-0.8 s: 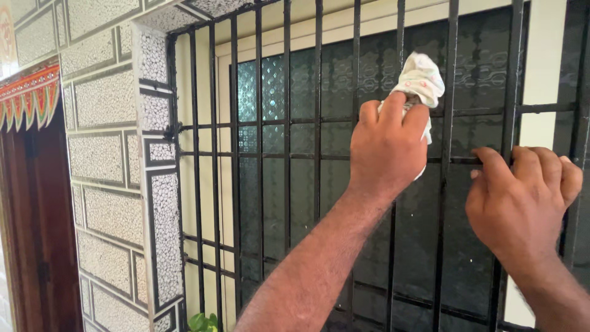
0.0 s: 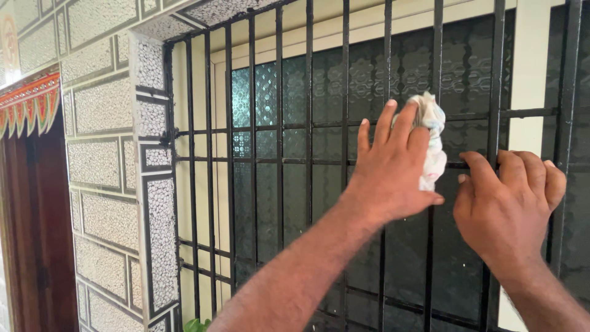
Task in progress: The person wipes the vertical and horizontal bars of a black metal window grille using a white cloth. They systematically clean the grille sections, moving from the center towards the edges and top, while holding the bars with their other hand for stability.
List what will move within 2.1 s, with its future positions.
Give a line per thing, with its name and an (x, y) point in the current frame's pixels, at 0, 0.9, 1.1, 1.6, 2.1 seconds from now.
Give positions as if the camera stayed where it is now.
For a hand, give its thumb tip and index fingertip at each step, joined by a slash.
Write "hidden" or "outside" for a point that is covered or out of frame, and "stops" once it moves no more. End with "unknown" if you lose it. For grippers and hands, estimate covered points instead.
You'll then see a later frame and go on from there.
white cloth: (426, 134) (374, 141) (341, 106) (338, 133) (338, 139)
left hand: (430, 184)/(426, 127) (366, 163)/(367, 126) (342, 132)/(335, 94) (336, 155)/(334, 121) (334, 166)/(335, 133)
right hand: (468, 175)/(472, 161) (471, 179)/(478, 166) (472, 184)/(478, 170) (401, 162)/(423, 134) (405, 174)/(426, 163)

